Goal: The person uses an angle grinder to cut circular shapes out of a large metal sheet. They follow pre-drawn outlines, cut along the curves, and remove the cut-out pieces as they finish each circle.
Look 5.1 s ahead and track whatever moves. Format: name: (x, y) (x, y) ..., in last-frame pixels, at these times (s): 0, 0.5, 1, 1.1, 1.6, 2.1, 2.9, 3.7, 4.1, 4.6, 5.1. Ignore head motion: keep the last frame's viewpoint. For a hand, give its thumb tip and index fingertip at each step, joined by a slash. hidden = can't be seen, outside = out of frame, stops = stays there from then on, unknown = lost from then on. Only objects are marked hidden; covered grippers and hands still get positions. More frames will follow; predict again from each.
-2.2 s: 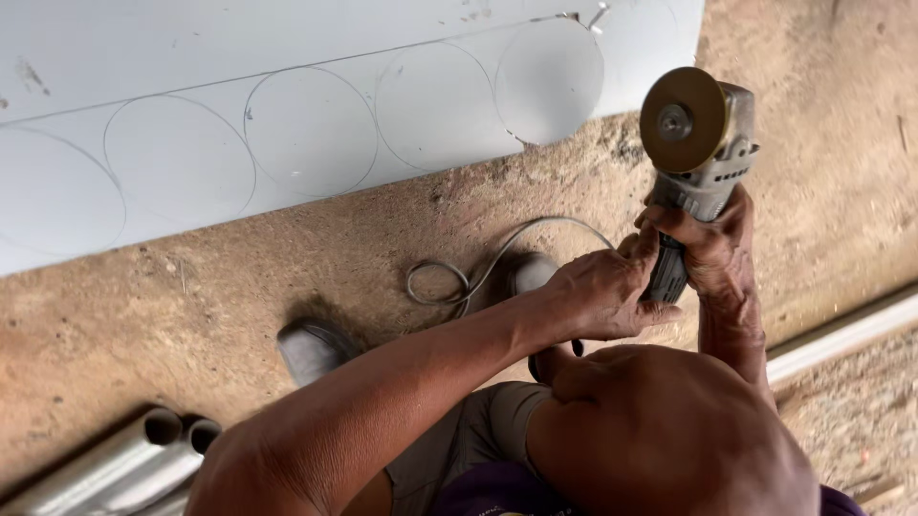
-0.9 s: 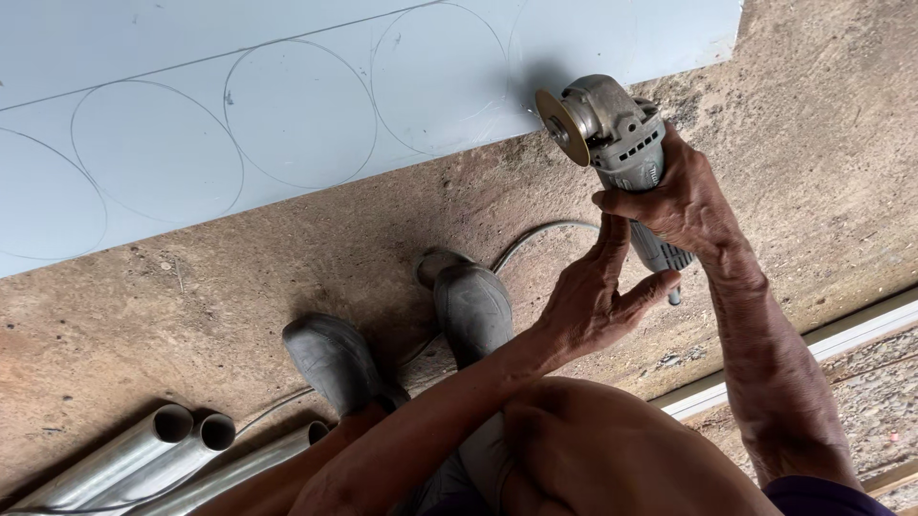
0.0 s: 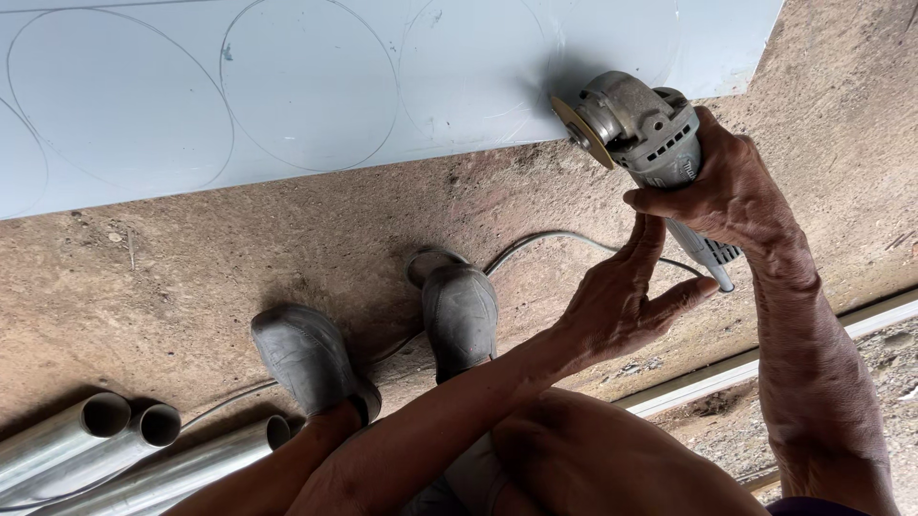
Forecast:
left hand: (713, 290)/(659, 187) (730, 286)/(663, 186) (727, 285)/(668, 180) (724, 285)/(669, 186) (728, 282)/(665, 187) (730, 288)/(670, 180) (693, 306)/(634, 197) (692, 305)/(636, 198) (692, 306)/(635, 198) (696, 305)/(640, 194) (688, 307)/(631, 200)
right hand: (629, 208)/(661, 117) (642, 203)/(676, 118) (639, 197)/(668, 108) (638, 196)/(667, 109) (637, 196)/(671, 110) (636, 196)/(668, 110) (624, 195)/(650, 148) (621, 196)/(653, 141) (622, 199)/(653, 148) (624, 198)/(652, 148) (618, 196)/(647, 141)

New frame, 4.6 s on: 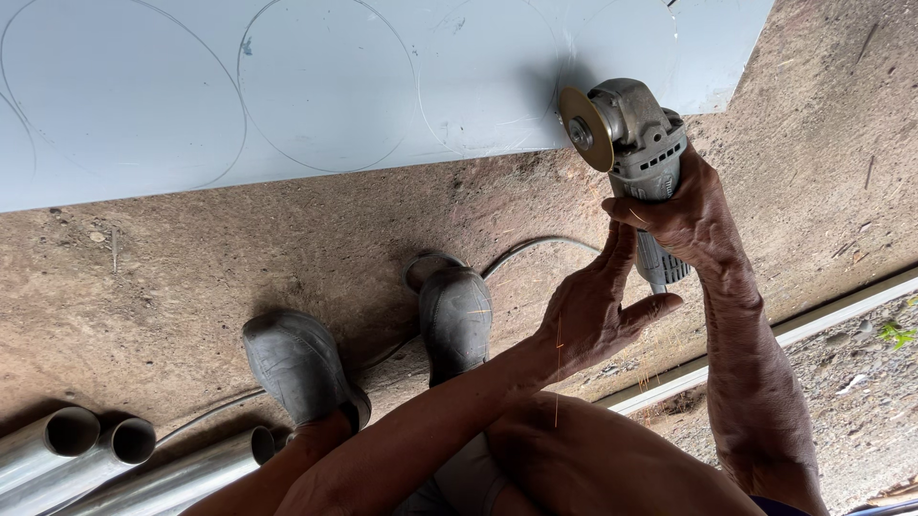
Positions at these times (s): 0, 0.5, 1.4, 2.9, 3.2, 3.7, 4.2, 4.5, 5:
gray corded angle grinder: (644, 168) (641, 164) (643, 173) (640, 166) (642, 162) (659, 191) (623, 176) (625, 166) (631, 166)
left hand: (681, 308)/(629, 204) (673, 310)/(620, 209) (675, 318)/(624, 214) (677, 315)/(625, 212) (673, 318)/(623, 214) (671, 341)/(630, 235) (644, 294)/(600, 206) (652, 301)/(604, 206) (662, 298)/(615, 201)
right hand: (611, 207)/(637, 161) (607, 205)/(632, 154) (609, 215)/(636, 164) (604, 212)/(633, 152) (607, 212)/(634, 153) (614, 228)/(632, 203) (588, 215)/(612, 161) (588, 212)/(615, 150) (597, 211)/(626, 154)

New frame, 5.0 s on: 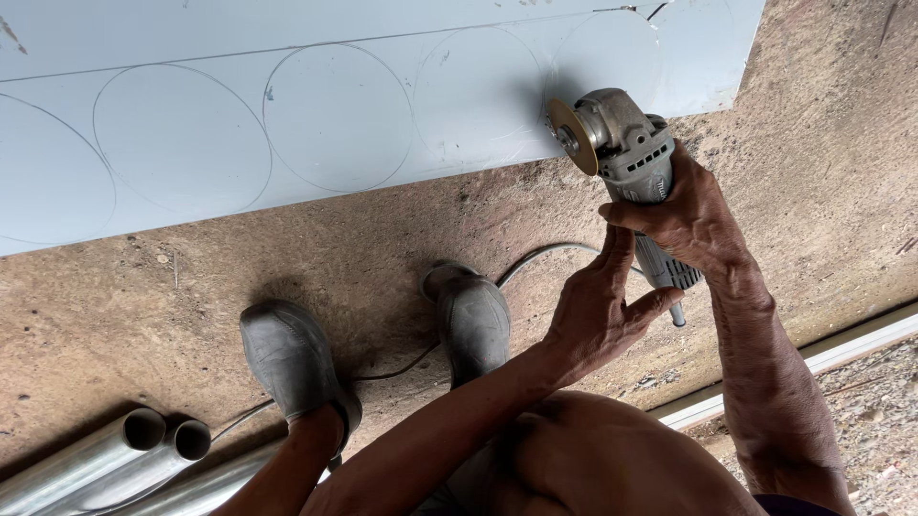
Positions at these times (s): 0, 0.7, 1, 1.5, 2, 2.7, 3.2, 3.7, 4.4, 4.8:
gray corded angle grinder: (637, 171) (635, 169) (634, 165) (633, 169) (631, 167) (628, 171) (648, 200) (623, 221) (598, 199) (599, 203)
left hand: (678, 299)/(622, 205) (682, 300)/(623, 208) (680, 301)/(622, 211) (681, 302)/(625, 211) (677, 299)/(623, 213) (620, 331)/(586, 218) (634, 350)/(675, 319) (640, 362)/(609, 259) (599, 337)/(568, 228) (601, 337)/(576, 229)
right hand: (608, 217)/(635, 159) (605, 217)/(630, 159) (602, 212)/(625, 156) (601, 216)/(626, 164) (600, 214)/(622, 161) (597, 213)/(605, 175) (614, 234)/(638, 194) (583, 248)/(616, 213) (560, 231)/(587, 193) (558, 233)/(594, 191)

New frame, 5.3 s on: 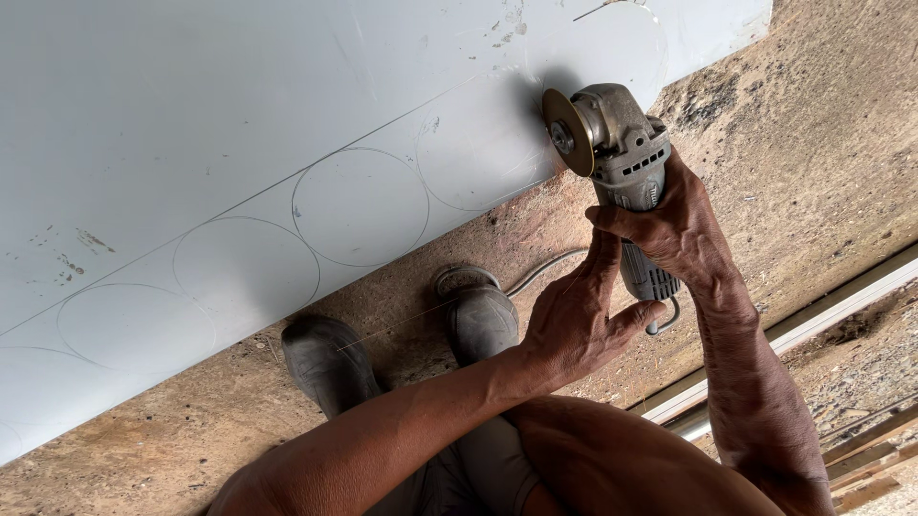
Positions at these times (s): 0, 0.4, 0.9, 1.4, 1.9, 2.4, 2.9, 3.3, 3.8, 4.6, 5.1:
gray corded angle grinder: (630, 175) (630, 171) (632, 170) (631, 169) (647, 180) (632, 174) (634, 168) (656, 180) (678, 149) (645, 227) (591, 224)
left hand: (660, 317)/(608, 214) (660, 317)/(607, 215) (668, 318)/(610, 213) (666, 319)/(609, 217) (679, 328)/(625, 217) (666, 323)/(609, 219) (669, 319)/(611, 216) (674, 317)/(627, 213) (655, 326)/(619, 195) (632, 380)/(605, 270) (616, 344)/(577, 267)
right hand: (592, 217)/(619, 160) (594, 217)/(621, 158) (597, 216)/(625, 151) (593, 214)/(620, 152) (608, 213)/(639, 169) (596, 220)/(625, 165) (596, 216)/(624, 155) (608, 216)/(624, 177) (630, 197)/(640, 143) (600, 256)/(633, 208) (547, 255)/(589, 210)

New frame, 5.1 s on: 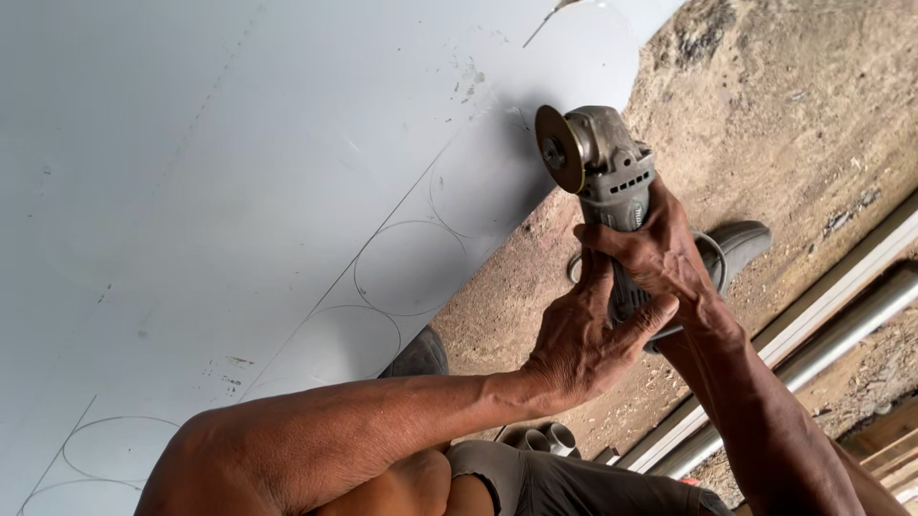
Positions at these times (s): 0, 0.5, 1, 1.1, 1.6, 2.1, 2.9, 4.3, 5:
gray corded angle grinder: (614, 195) (623, 185) (632, 174) (630, 172) (632, 170) (632, 169) (624, 187) (617, 181) (619, 179)
left hand: (669, 309)/(615, 238) (694, 295)/(632, 218) (715, 291)/(647, 197) (716, 288)/(639, 206) (720, 283)/(650, 211) (735, 284)/(658, 197) (687, 320)/(622, 227) (684, 313)/(623, 226) (699, 314)/(625, 225)
right hand: (582, 238)/(612, 177) (597, 230)/(627, 160) (607, 220)/(635, 137) (605, 219)/(630, 136) (606, 217)/(634, 132) (610, 212)/(630, 128) (593, 232)/(621, 176) (585, 228)/(611, 161) (590, 226)/(612, 155)

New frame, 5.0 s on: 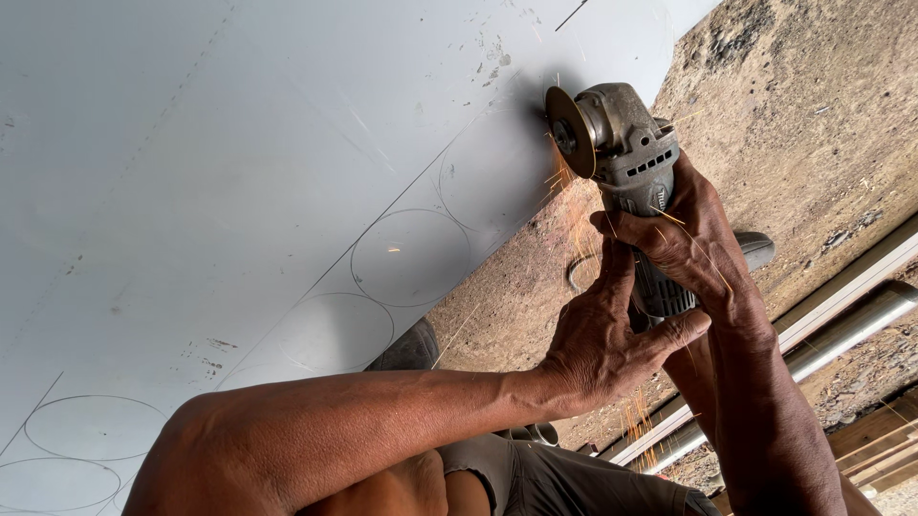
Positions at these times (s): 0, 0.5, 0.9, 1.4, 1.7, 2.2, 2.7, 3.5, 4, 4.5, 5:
gray corded angle grinder: (635, 181) (634, 175) (639, 173) (641, 172) (658, 186) (635, 181) (639, 171) (636, 168) (626, 190) (625, 180) (628, 173)
left hand: (709, 329)/(635, 229) (707, 325)/(629, 226) (711, 326)/(642, 214) (727, 328)/(656, 223) (733, 343)/(656, 231) (706, 328)/(632, 231) (713, 325)/(652, 223) (718, 328)/(657, 231) (667, 345)/(596, 234) (669, 331)/(610, 230) (670, 327)/(613, 228)
right hand: (600, 227)/(628, 154) (595, 226)/(630, 149) (602, 222)/(637, 142) (608, 220)/(645, 150) (617, 230)/(652, 171) (597, 229)/(633, 155) (606, 219)/(652, 152) (603, 219)/(638, 144) (585, 234)/(615, 180) (585, 228)/(623, 155) (586, 222)/(623, 148)

